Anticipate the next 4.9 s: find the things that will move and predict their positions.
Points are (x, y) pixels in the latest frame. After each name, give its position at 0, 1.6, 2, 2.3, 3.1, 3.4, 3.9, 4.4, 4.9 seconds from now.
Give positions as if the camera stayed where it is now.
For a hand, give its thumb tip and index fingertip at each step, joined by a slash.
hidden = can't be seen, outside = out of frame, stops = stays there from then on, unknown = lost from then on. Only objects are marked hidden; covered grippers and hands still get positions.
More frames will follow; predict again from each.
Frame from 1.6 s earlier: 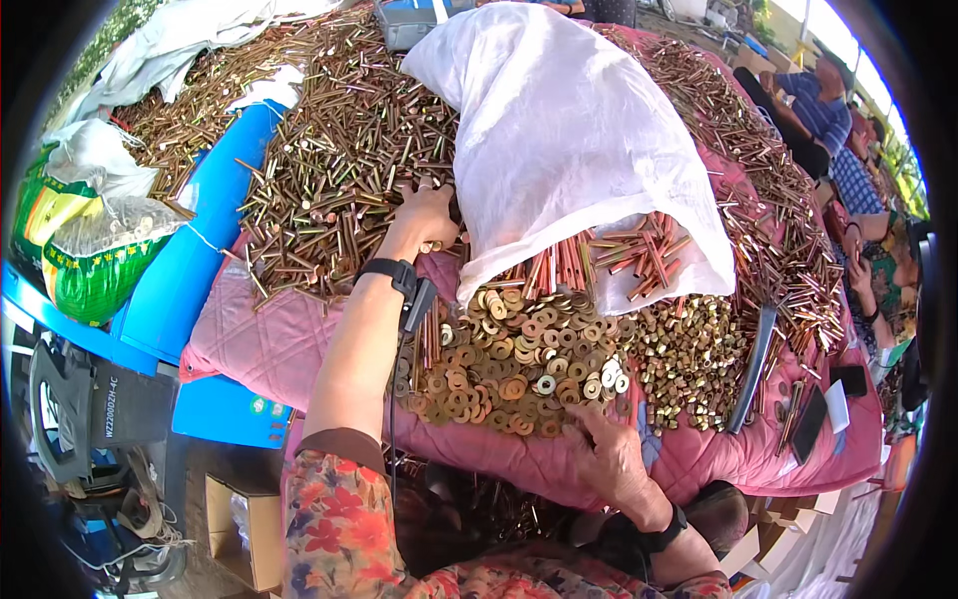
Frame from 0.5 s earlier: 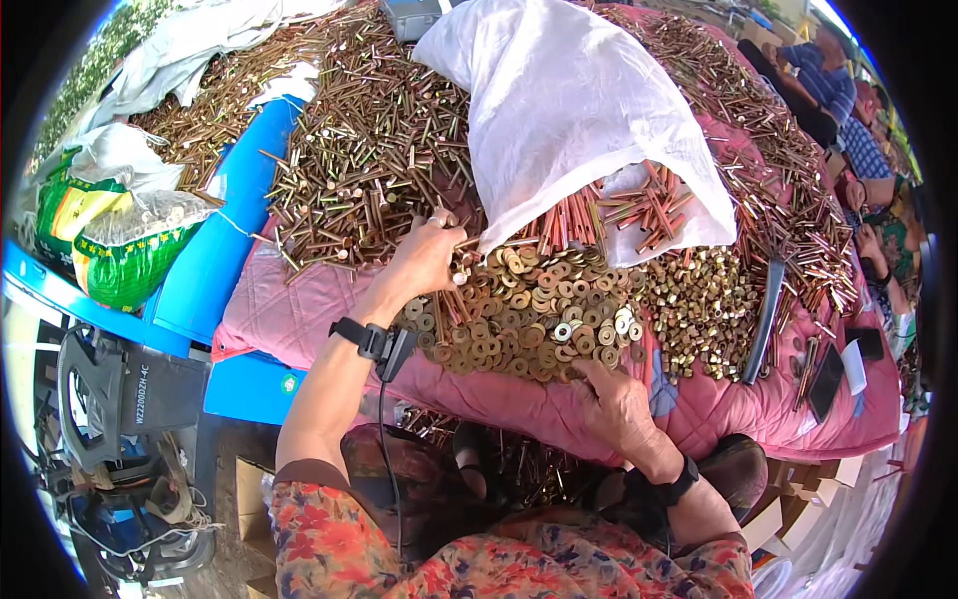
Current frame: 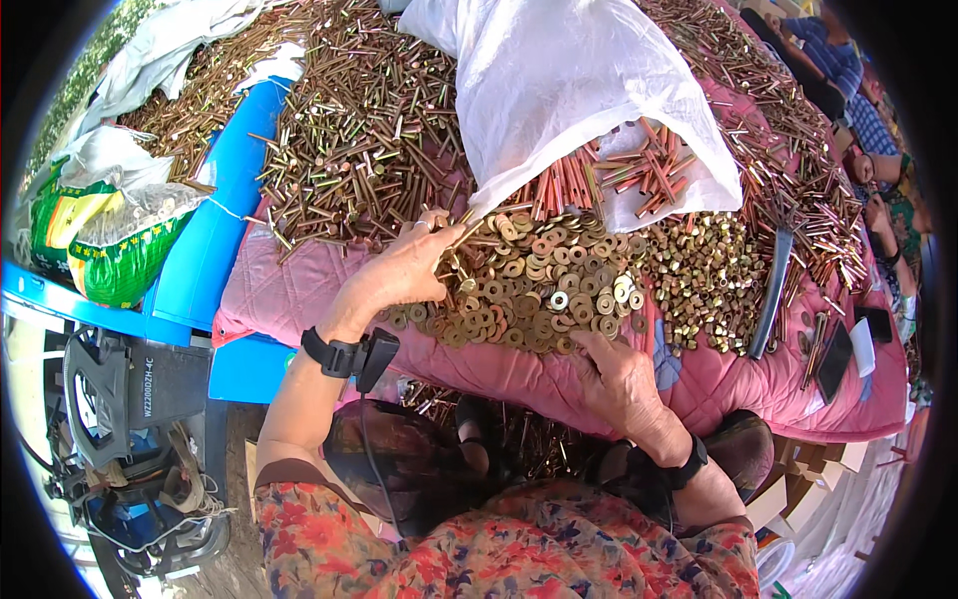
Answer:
handful of brass bolts: (449, 258) (433, 247) stops
brass bolt: hidden (430, 292) (457, 293) (476, 294) (485, 296) (497, 316) (481, 318) (491, 321) (538, 332)
copper-coloured metal sleeve: hidden hidden (507, 262) (543, 247) (508, 262) (502, 270) (491, 284) (551, 277) (592, 307)
left hand: (440, 281)/(456, 237) (428, 301)/(435, 308) (451, 307)/(457, 315) (465, 313)/(472, 318) (477, 315)/(480, 323) (484, 327)/(486, 333) (471, 324)/(476, 334) (473, 328)/(477, 335) (521, 339)/(521, 348)
right hand: (584, 354)/(583, 338) (469, 257)/(487, 237) (516, 268)/(527, 262) (545, 296)/(551, 295) (510, 292)/(519, 283) (526, 300)/(530, 299) (500, 313)/(500, 312) (551, 272)/(558, 261) (608, 303)/(618, 278)

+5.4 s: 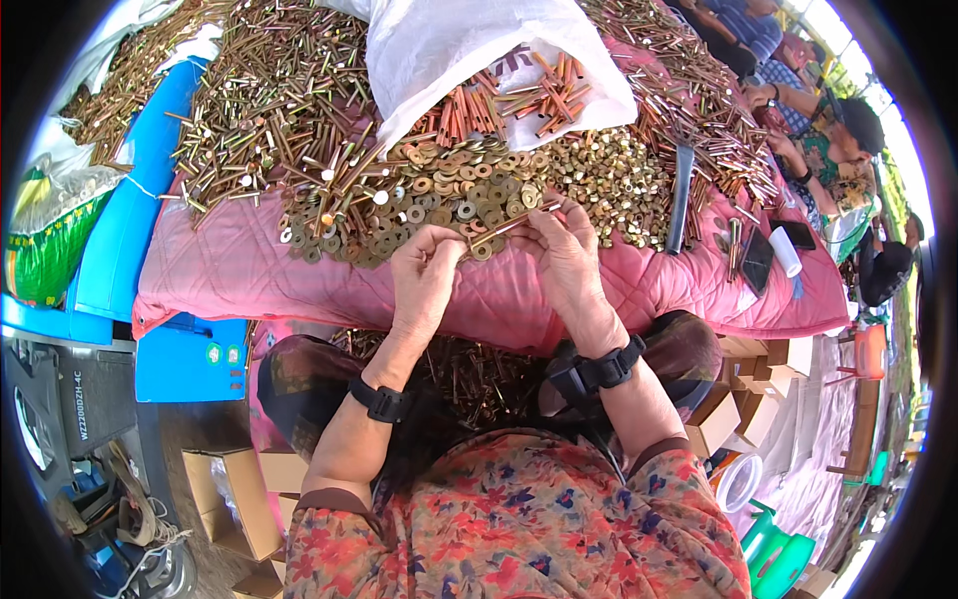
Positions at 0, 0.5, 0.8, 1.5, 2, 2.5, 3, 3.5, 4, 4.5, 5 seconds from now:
brass bolt: (479, 240) (488, 239) (474, 237) (472, 240) (463, 247) (451, 260) (449, 268) (449, 270) hidden hidden hidden
copper-coloured metal sleeve: (509, 226) (499, 232) (482, 231) (482, 235) (473, 245) (461, 258) (457, 266) (458, 267) hidden hidden hidden
small brass nut: hidden hidden hidden (506, 224) (491, 239) (475, 251) (472, 259) (472, 260) hidden hidden hidden
brass bolt: hidden hidden hidden hidden hidden hidden hidden hidden hidden (399, 224) (462, 233)
left hand: (457, 242)/(461, 244) (485, 242)/(485, 240) (463, 241)/(460, 245) (456, 244)/(454, 246) (449, 247)/(449, 252) (436, 264)/(438, 265) (438, 272)/(439, 271) (432, 271)/(435, 273) (374, 183)/(392, 195) (410, 240)/(428, 231) (454, 236)/(458, 255)
right hand: (537, 211)/(543, 197) (562, 196)/(560, 192) (567, 197)/(569, 178) (518, 228)/(509, 208) (499, 235)/(490, 217) (480, 248)/(476, 209) (475, 260)/(469, 217) (474, 247)/(472, 207) (474, 246)/(474, 229) (474, 234)/(477, 226) (481, 223)/(485, 216)

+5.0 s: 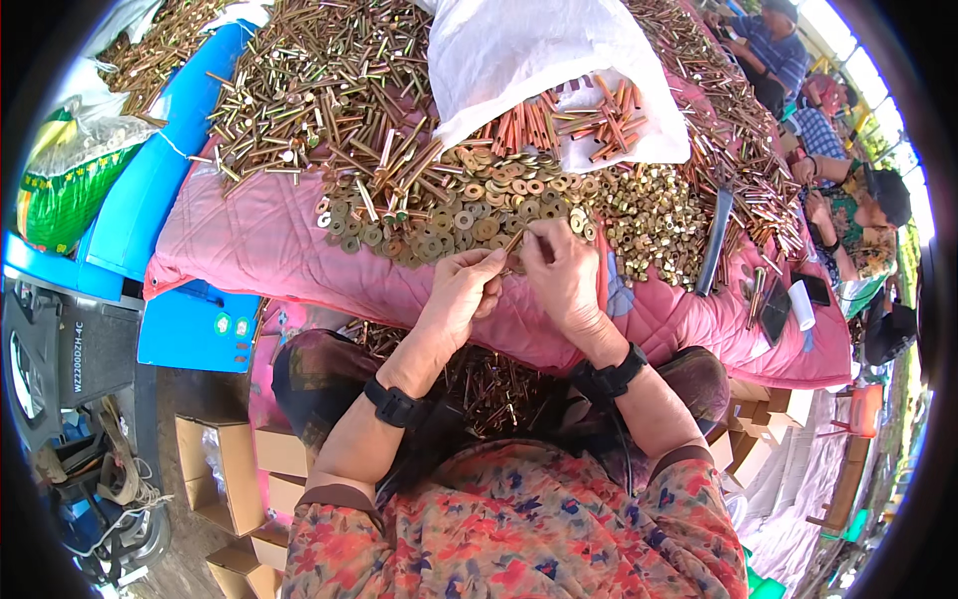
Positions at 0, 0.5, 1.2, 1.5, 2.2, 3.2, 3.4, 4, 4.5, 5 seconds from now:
brass bolt: (509, 247) (478, 224) (486, 235) (471, 264) (520, 252) (640, 285) (640, 281) (589, 285) (524, 261) (520, 254)
copper-coloured metal sleeve: hidden hidden (530, 227) (534, 254) (535, 245) hidden hidden (596, 271) (533, 246) (531, 248)
left hand: (501, 248)/(502, 268) (466, 237)/(465, 240) (468, 237)/(465, 235) (454, 235)/(463, 236) (507, 254)/(505, 259) (504, 242)/(524, 249) (506, 241)/(522, 248) (559, 277)/(569, 268) (517, 257)/(528, 263) (508, 254)/(500, 266)
right hand: (528, 239)/(534, 233) (557, 153)/(565, 140) (573, 235)/(561, 222) (572, 258)/(561, 245) (601, 232)/(600, 224) (634, 284)/(640, 286) (629, 282)/(635, 287) (586, 278)/(594, 285) (620, 237)/(625, 235) (593, 236)/(593, 230)

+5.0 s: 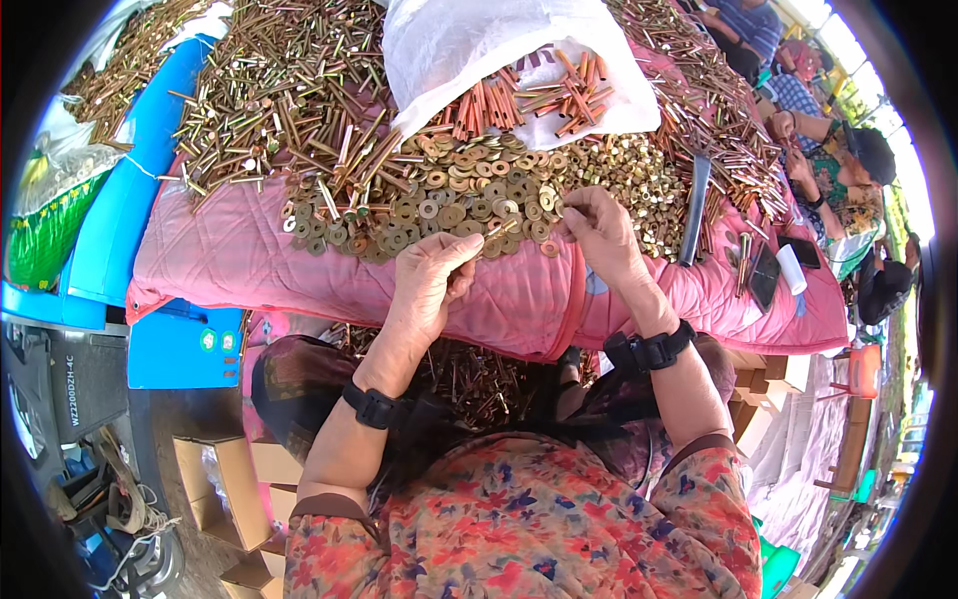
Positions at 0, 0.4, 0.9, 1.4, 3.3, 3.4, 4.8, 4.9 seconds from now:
brass bolt: (488, 238) (477, 241) (466, 252) (470, 255) hidden hidden (553, 136) (550, 139)
copper-coloured metal sleeve: (498, 231) (485, 237) (473, 249) (477, 253) hidden hidden (561, 133) (557, 136)
small brass nut: (563, 213) (509, 224) (494, 239) (499, 244) hidden hidden hidden hidden
left hand: (475, 239)/(468, 253) (461, 241)/(454, 252) (448, 254)/(442, 261) (451, 254)/(446, 268) (482, 230)/(471, 248) (493, 224)/(478, 243) (548, 149)/(537, 154) (546, 151)/(537, 155)
right hand: (565, 212)/(564, 207) (516, 233)/(509, 212) (498, 246)/(490, 226) (503, 249)/(492, 225) (545, 210)/(540, 215) (546, 205)/(542, 213) (601, 129)/(595, 114) (600, 132)/(592, 114)

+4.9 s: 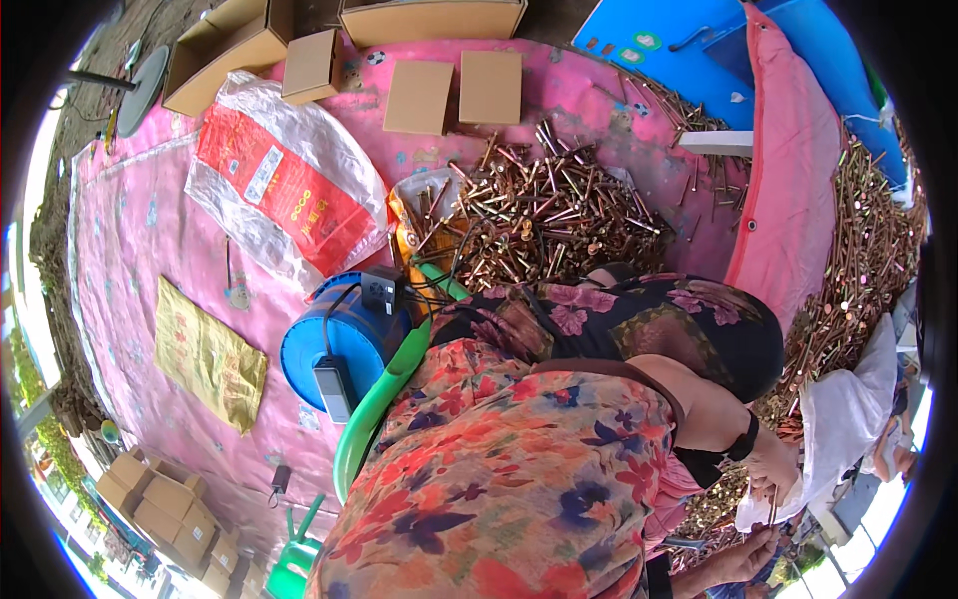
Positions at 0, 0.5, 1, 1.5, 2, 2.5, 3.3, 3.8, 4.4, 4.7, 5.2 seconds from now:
brass bolt: (772, 506) (759, 495) (721, 504) (683, 481) (689, 478) (688, 472) (682, 465) (670, 453) (656, 441) stops
copper-coloured metal sleeve: (772, 511) (759, 500) (723, 496) (683, 489) (690, 487) (688, 481) (682, 473) (672, 461) (660, 449) (666, 446) (661, 441)
small black device with cables: (380, 291) (380, 291) (380, 291) hidden hidden hidden hidden (400, 263) (378, 264) (350, 275) (278, 288)
left hand: (770, 505)/(769, 498) (753, 493)/(760, 484) (723, 495)/(722, 484) (675, 306)/(682, 292) (475, 234)/(488, 224) (490, 211)/(502, 206) (447, 245)/(458, 241) (416, 294)/(423, 285) (388, 290)/(389, 283) (353, 274)/(350, 268) (261, 280)/(266, 288)
right hand: (768, 532)/(772, 526) (755, 519)/(761, 511) (717, 519)/(720, 510) (688, 515)/(686, 509) (694, 514)/(692, 509) (691, 505)/(691, 501) (687, 498)/(687, 492) (681, 488)/(681, 480) (673, 475)/(676, 466) (678, 468)/(680, 458) (672, 461)/(674, 452)

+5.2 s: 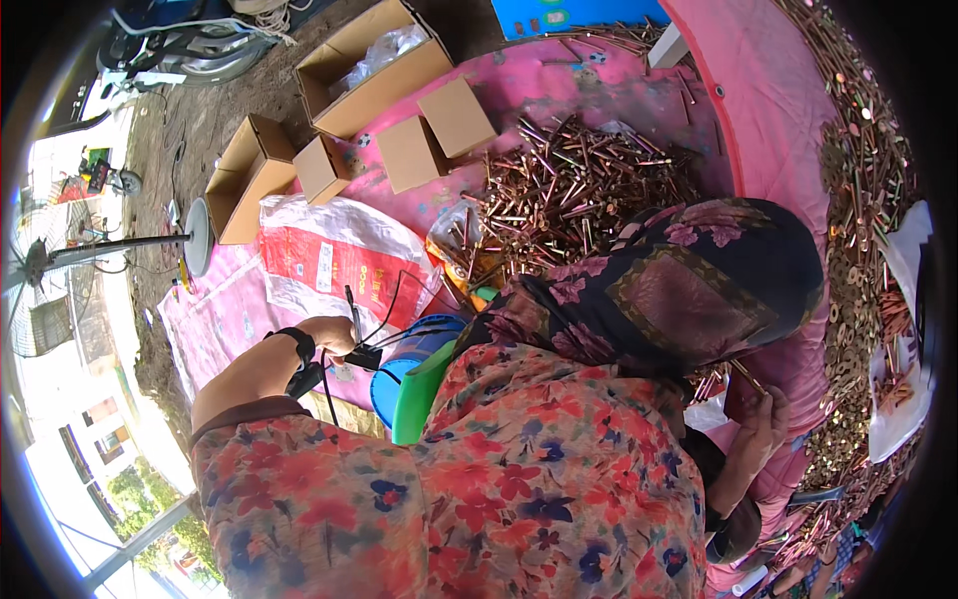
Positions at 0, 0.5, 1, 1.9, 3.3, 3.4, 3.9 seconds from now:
brass bolt: (744, 371) (733, 366) (727, 367) (722, 368) (841, 410) (844, 408) (860, 378)
copper-coloured metal sleeve: (751, 379) (740, 374) (734, 374) (729, 377) (842, 417) (844, 416) (860, 385)
small brass nut: hidden hidden hidden hidden (842, 432) (844, 430) (861, 400)
small black device with cables: (364, 356) (373, 428) (381, 390) (381, 376) hidden hidden hidden
left hand: (332, 351)/(340, 356) (330, 403)/(337, 416) (373, 385)/(378, 386) (395, 360)/(393, 365) (847, 402)/(834, 400) (849, 398)/(838, 398) (863, 365)/(854, 359)
right hand: (770, 398)/(771, 386) (762, 394)/(763, 382) (754, 394)/(755, 383) (747, 396)/(749, 387) (842, 444)/(847, 433) (843, 442)/(849, 432) (858, 406)/(863, 398)

